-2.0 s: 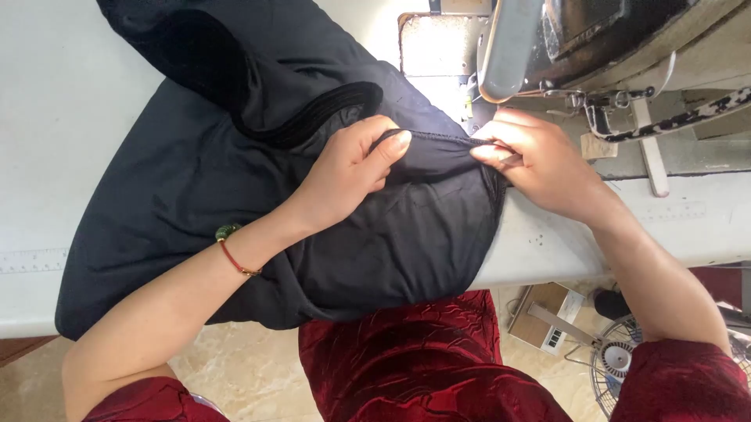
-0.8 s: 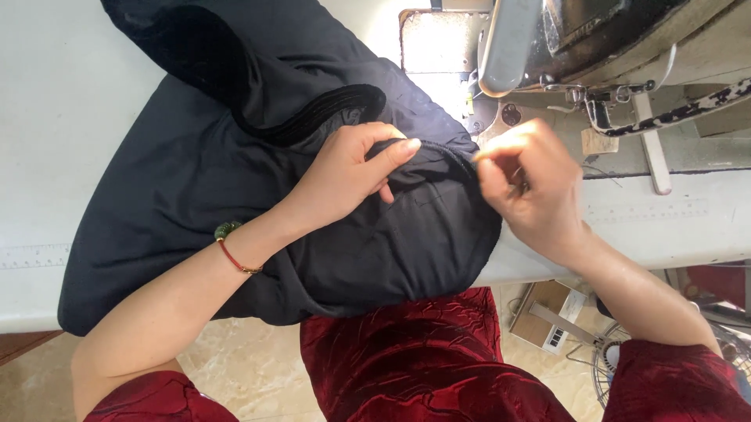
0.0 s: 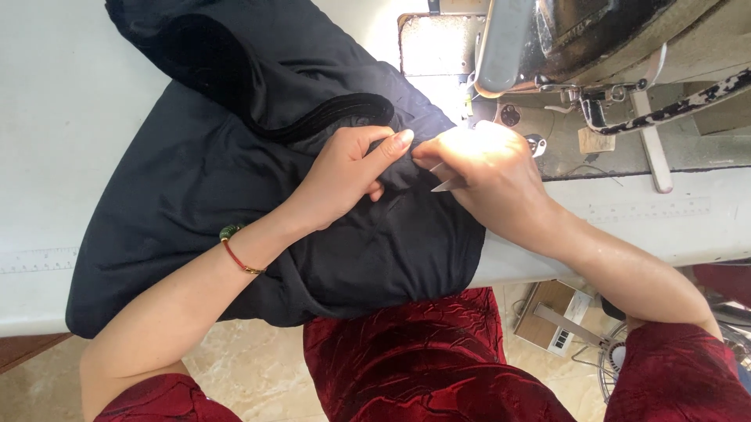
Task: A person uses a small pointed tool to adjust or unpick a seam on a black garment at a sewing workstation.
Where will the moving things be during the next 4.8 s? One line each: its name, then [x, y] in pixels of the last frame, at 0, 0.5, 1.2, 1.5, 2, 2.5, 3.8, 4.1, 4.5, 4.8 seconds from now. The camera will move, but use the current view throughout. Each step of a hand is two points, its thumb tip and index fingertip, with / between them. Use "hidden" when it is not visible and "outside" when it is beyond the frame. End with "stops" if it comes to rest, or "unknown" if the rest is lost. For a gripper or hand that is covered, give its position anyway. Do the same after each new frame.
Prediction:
metal thread snips: [460, 175] [457, 178] [482, 166] [492, 163] [494, 156] [465, 195] [501, 166] [467, 192] [465, 182] [496, 164]
left hand: [403, 132]/[394, 178] [399, 134]/[397, 174] [393, 139]/[394, 169] [403, 132]/[407, 159] [426, 209]/[413, 196] [413, 138]/[424, 155] [412, 146]/[418, 145] [414, 147]/[422, 160] [416, 150]/[424, 157] [405, 143]/[416, 144]
right hand: [425, 161]/[415, 155] [428, 168]/[429, 157] [473, 164]/[472, 146] [453, 157]/[454, 122] [489, 144]/[489, 147] [450, 172]/[439, 169] [469, 143]/[472, 145] [438, 173]/[440, 177] [446, 175]/[460, 165] [485, 156]/[492, 153]

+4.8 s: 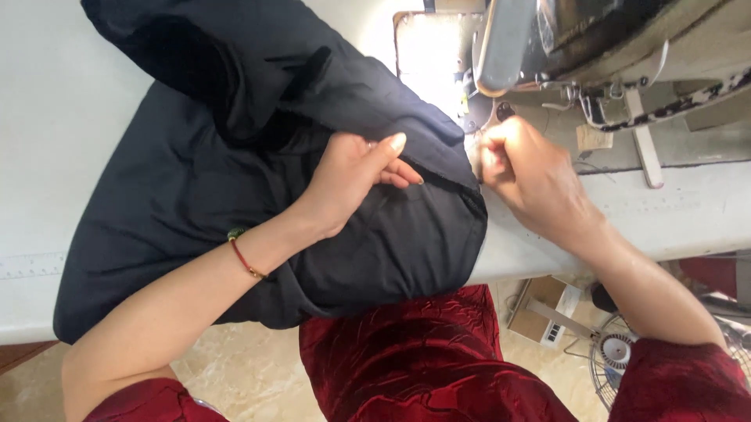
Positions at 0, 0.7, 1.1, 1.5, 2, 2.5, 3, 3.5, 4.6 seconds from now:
metal thread snips: [490, 162] [478, 165] [459, 161] [454, 159] [475, 146] [478, 155] [480, 157] [500, 153] [462, 146]
left hand: [400, 141]/[411, 142] [399, 143]/[408, 137] [402, 144]/[412, 138] [402, 146]/[412, 140] [404, 147]/[416, 159] [403, 147]/[415, 163] [405, 148]/[415, 160] [407, 147]/[418, 165] [425, 131]/[412, 143]
right hand: [480, 154]/[487, 151] [444, 185]/[475, 152] [439, 168]/[458, 148] [441, 167]/[455, 155] [435, 158]/[449, 136] [445, 152]/[452, 144] [447, 150]/[450, 141] [475, 135]/[474, 147] [428, 152]/[438, 155]

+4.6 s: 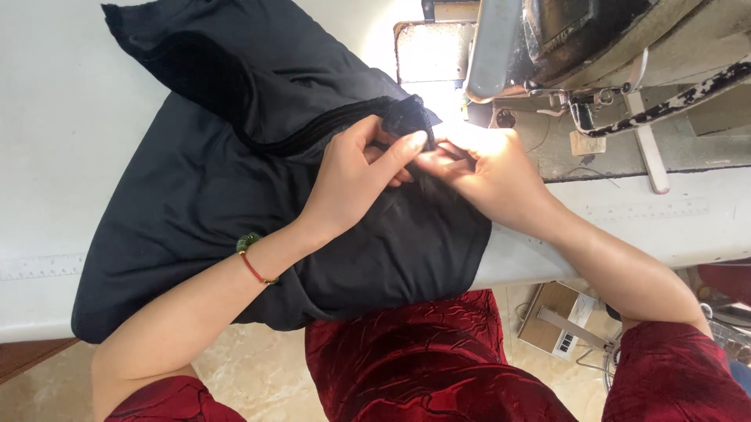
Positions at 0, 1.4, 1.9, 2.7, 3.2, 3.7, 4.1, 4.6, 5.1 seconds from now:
metal thread snips: [461, 152] [442, 191] [463, 164] [445, 145] [446, 146] [474, 150] [451, 204] [468, 172] [456, 156]
left hand: [422, 138]/[411, 149] [393, 128]/[411, 126] [393, 135]/[408, 129] [403, 143]/[413, 139] [404, 150]/[409, 152] [420, 159]/[402, 163] [418, 174]/[401, 181] [416, 167]/[396, 178] [411, 157]/[396, 181]
right hand: [427, 158]/[438, 161] [425, 168]/[413, 149] [435, 155]/[439, 123] [434, 152]/[432, 160] [442, 153]/[433, 140] [434, 150]/[435, 146] [459, 182]/[444, 181] [447, 172]/[466, 145] [449, 167]/[462, 148]

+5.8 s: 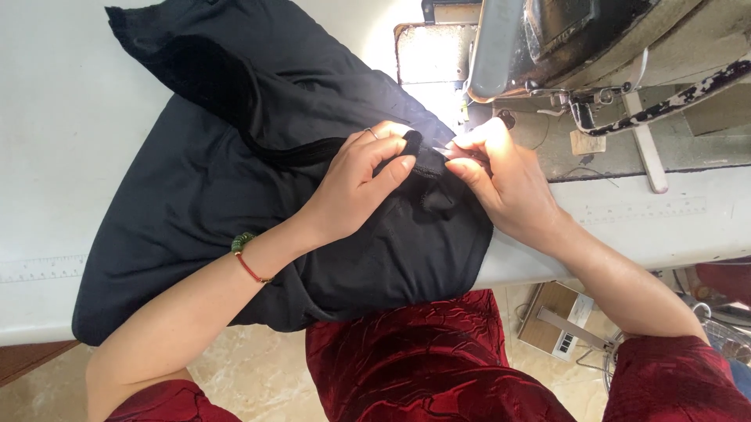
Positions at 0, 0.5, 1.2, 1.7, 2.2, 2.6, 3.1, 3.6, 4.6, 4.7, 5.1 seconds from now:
metal thread snips: [464, 156] [454, 155] [471, 133] [475, 135] [471, 142] [484, 135] [453, 173] [461, 169] [463, 155] [458, 173] [480, 140]
left hand: [412, 157]/[395, 185] [413, 156]/[397, 185] [405, 147]/[400, 133] [404, 155]/[406, 131] [417, 146]/[409, 128] [412, 149]/[416, 145] [441, 175]/[410, 162] [414, 149]/[408, 158] [413, 152]/[407, 159] [410, 148]/[403, 153] [413, 158]/[400, 167]
right hand: [454, 157]/[462, 148] [446, 159]/[456, 147] [451, 139]/[452, 159] [450, 139]/[444, 142] [439, 150]/[441, 153] [439, 134]/[440, 140] [432, 174]/[455, 176] [425, 168]/[433, 162] [442, 154]/[442, 146] [439, 162]/[431, 148] [449, 139]/[449, 131]

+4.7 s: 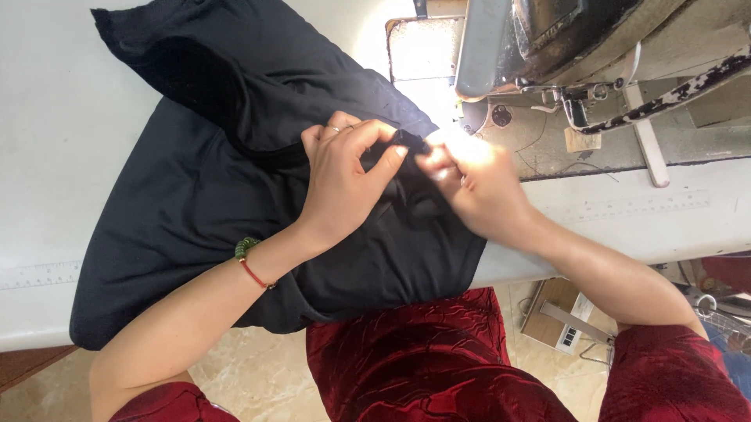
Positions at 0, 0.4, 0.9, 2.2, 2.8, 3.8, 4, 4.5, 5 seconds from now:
metal thread snips: [453, 171] [475, 137] [423, 223] [436, 149] [465, 126] [460, 143] [456, 138] [472, 145] [450, 148]
left hand: [403, 147]/[396, 152] [406, 157]/[394, 167] [417, 159]/[401, 181] [392, 141]/[400, 149] [398, 139]/[403, 143] [399, 147]/[397, 174] [403, 150]/[402, 170] [415, 158]/[405, 170] [397, 136]/[410, 141]
right hand: [434, 160]/[426, 146] [443, 137]/[444, 129] [416, 185]/[409, 175] [431, 154]/[417, 149] [439, 137]/[445, 132] [430, 149]/[425, 138] [430, 148]/[436, 125] [434, 141]/[440, 164] [426, 160]/[442, 187]

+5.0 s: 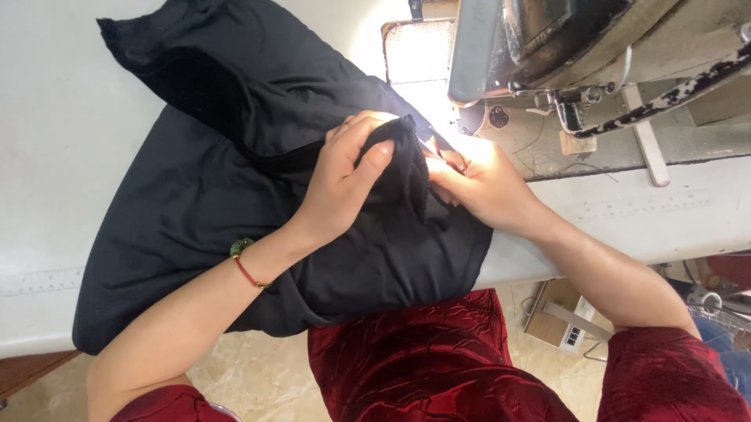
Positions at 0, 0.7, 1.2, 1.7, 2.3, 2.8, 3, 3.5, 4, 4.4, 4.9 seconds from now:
metal thread snips: [445, 152] [453, 147] [472, 163] [445, 149] [440, 145] [442, 142] [440, 142] [441, 143] [441, 147] [464, 142] [452, 162]
left hand: [390, 142]/[403, 147] [433, 198]/[378, 185] [413, 170]/[409, 157] [406, 124]/[402, 110] [400, 139]/[402, 133] [399, 135]/[396, 138] [401, 134]/[396, 139] [400, 134]/[391, 140] [405, 134]/[399, 138] [402, 140]/[399, 141] [404, 144]/[404, 152]
right hand: [422, 164]/[438, 191] [427, 159]/[433, 160] [431, 139]/[434, 149] [426, 147]/[412, 169] [424, 138]/[406, 161] [430, 147]/[420, 110] [431, 148]/[420, 111] [434, 148]/[418, 112] [430, 147]/[416, 115] [441, 137]/[432, 120] [427, 138]/[428, 138]

